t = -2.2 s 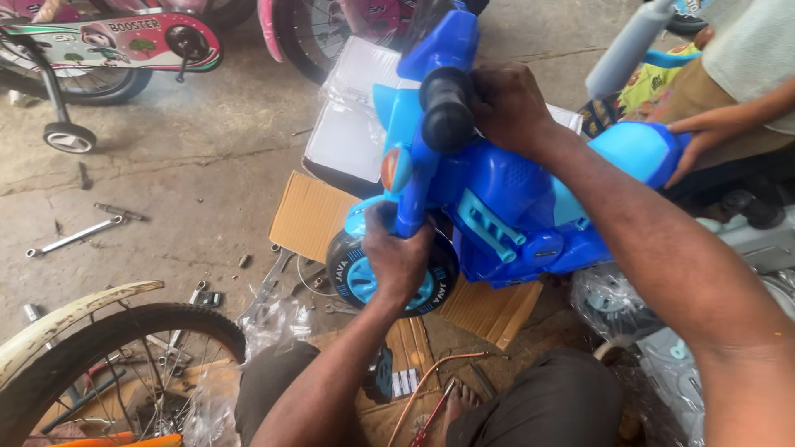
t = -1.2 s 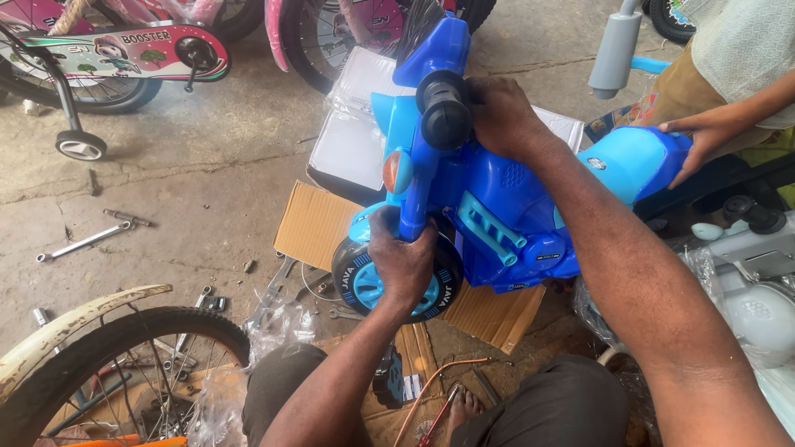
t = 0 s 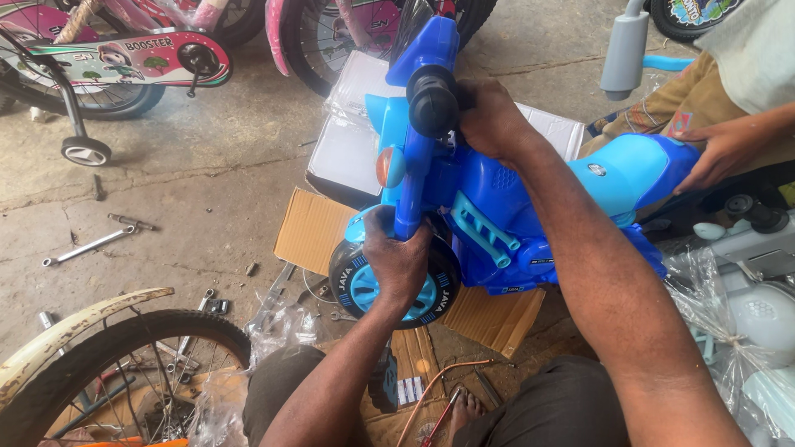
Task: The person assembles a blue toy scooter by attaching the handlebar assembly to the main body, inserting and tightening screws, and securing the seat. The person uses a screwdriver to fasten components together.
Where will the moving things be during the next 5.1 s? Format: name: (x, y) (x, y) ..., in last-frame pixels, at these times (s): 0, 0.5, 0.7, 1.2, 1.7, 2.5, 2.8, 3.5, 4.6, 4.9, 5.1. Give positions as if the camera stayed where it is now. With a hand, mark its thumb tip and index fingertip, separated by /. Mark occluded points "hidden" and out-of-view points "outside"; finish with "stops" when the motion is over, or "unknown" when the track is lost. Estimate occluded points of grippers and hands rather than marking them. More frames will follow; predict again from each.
blue handlebar and front wheel assembly: (412, 171) (416, 172) (413, 168) (401, 163) (403, 171) (391, 181) (387, 183) (392, 185) (397, 182) stops
blue scooter body with seat: (524, 211) (524, 211) (524, 211) (524, 211) (524, 211) (571, 233) (560, 229) (522, 219) stops
long metal bolt: hidden hidden hidden (439, 115) (440, 133) (436, 107) (426, 111) (432, 127) hidden hidden hidden
left hand: (424, 219)/(394, 210) (426, 217)/(396, 210) (422, 216)/(393, 209) (409, 215)/(381, 205) (408, 228)/(384, 217) (399, 232)/(374, 217) (399, 237)/(361, 216) (404, 235)/(370, 211) (408, 229)/(375, 213) stops
right hand: (444, 116)/(436, 105) (445, 107)/(457, 104) (450, 110)/(449, 92) (456, 118)/(441, 95) (440, 114)/(437, 122) (438, 193)/(450, 125) (444, 200)/(452, 138) (430, 116)/(426, 104) (436, 97)/(430, 95) (437, 84)/(437, 93) (439, 83)/(435, 85)

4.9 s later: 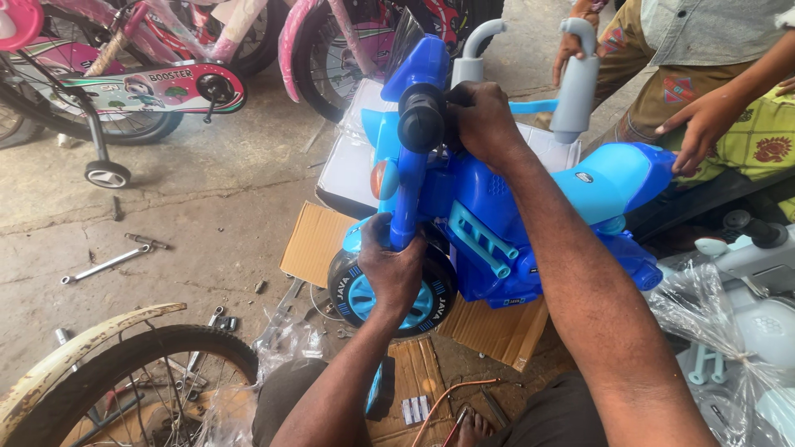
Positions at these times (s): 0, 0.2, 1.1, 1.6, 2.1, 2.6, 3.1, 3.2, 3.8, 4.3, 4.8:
right hand: (440, 106)/(441, 113) (442, 105)/(439, 106) (442, 106)/(436, 106) (439, 110)/(436, 104) (432, 131)/(433, 127) (442, 112)/(442, 101) (450, 104)/(446, 102) (449, 104)/(446, 101) (451, 98)/(449, 99) (450, 95)/(454, 100) (446, 124)/(441, 119)

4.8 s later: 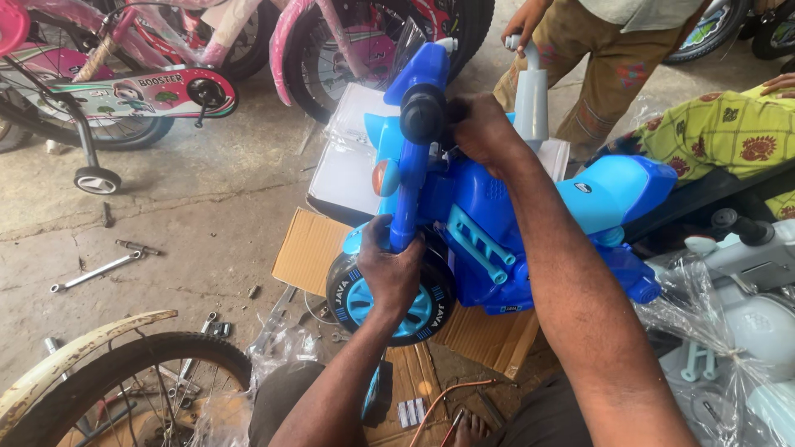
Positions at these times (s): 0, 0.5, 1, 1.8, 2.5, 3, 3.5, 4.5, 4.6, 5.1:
blue handlebar and front wheel assembly: (407, 186) (407, 186) (406, 178) (387, 223) (403, 211) (401, 204) (406, 203) stops
blue scooter body with seat: (512, 226) (512, 226) (512, 226) (512, 226) (512, 226) (512, 226) (512, 226) (512, 226) (512, 226) (537, 248)
left hand: (415, 233)/(390, 215) (416, 234)/(389, 216) (414, 228)/(389, 211) (412, 259)/(377, 240) (422, 252)/(390, 235) (428, 251)/(389, 232) (432, 250)/(393, 233) (433, 250)/(395, 232) (433, 249)/(394, 232) (437, 251)/(388, 228)
right hand: (437, 128)/(432, 124) (433, 129)/(427, 116) (450, 122)/(441, 96) (411, 146)/(409, 138) (437, 144)/(435, 136) (435, 123)/(432, 129) (443, 110)/(443, 124) (448, 110)/(448, 122) (448, 107)/(448, 119) (459, 187)/(452, 171)

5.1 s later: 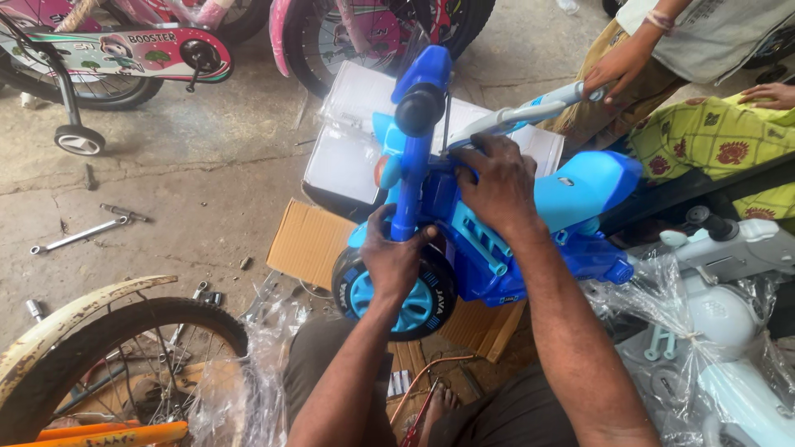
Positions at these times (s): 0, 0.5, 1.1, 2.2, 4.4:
blue handlebar and front wheel assembly: (409, 176) (418, 181) (433, 166) (427, 158) (251, 279)
blue scooter body with seat: (540, 223) (560, 243) (574, 201) stops
long metal bolt: (446, 124) (466, 135) (481, 115) hidden hidden
left hand: (437, 229)/(391, 206) (434, 234)/(398, 203) (444, 217)/(415, 184) (446, 205)/(422, 179) (235, 262)/(229, 257)
right hand: (461, 170)/(456, 154) (473, 189)/(472, 173) (480, 102)/(475, 99) (468, 93)/(474, 80) (511, 369)/(510, 366)

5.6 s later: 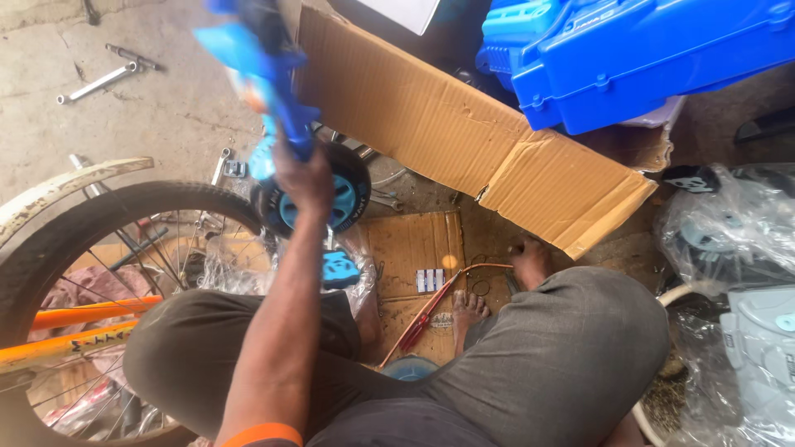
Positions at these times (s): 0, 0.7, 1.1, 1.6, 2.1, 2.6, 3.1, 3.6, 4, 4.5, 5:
blue handlebar and front wheel assembly: (280, 106) (306, 110) (300, 102) (300, 102) (300, 102) (300, 102) (300, 102) (300, 102) (300, 102) (300, 102) (284, 165)
blue scooter body with seat: (634, 56) (634, 56) (742, 5) outside outside outside outside outside (786, 46) (672, 99) (602, 133)
left hand: (320, 135)/(277, 111) (340, 161)/(308, 149) outside outside (606, 68)/outside (628, 65)/outside (615, 62)/outside (615, 66)/outside (578, 17)/(578, 34) (541, 78)/(543, 83) (357, 99)/(345, 106)
right hand: (502, 239)/(508, 234) (766, 198)/outside (658, 48)/(678, 30) (690, 39)/(708, 23) outside outside outside (652, 33)/(662, 18) (654, 15)/outside unknown

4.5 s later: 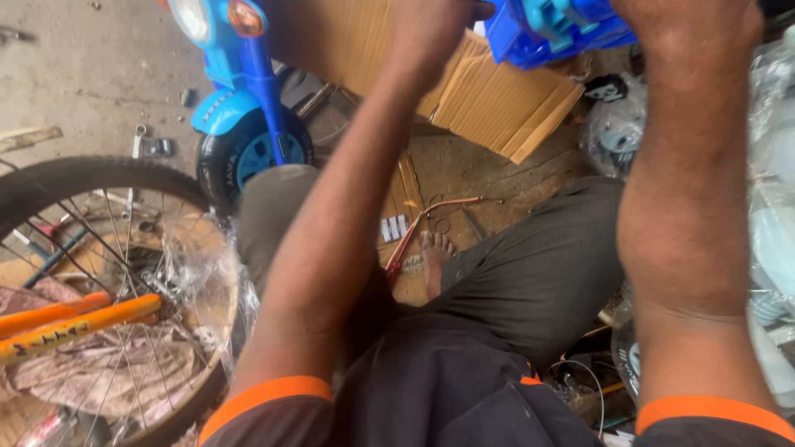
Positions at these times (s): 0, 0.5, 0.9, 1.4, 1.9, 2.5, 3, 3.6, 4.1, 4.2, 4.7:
blue handlebar and front wheel assembly: (242, 81) (224, 119) (230, 63) (226, 45) (154, 29) outside outside outside outside outside (422, 125)
blue scooter body with seat: outside (539, 44) (650, 1) outside outside (736, 0) (735, 20) (683, 68) (745, 63) stops
long metal bolt: hidden hidden hidden hidden hidden hidden hidden outside outside outside (491, 45)
left hand: outside (295, 30)/(283, 41) (277, 87)/(252, 81) (286, 83)/(226, 56) (189, 55)/(156, 44) (55, 80)/outside (302, 41)/outside (416, 52)/(407, 2) (406, 94)/(402, 41) (399, 122)/(395, 71) (387, 226)/(383, 168)

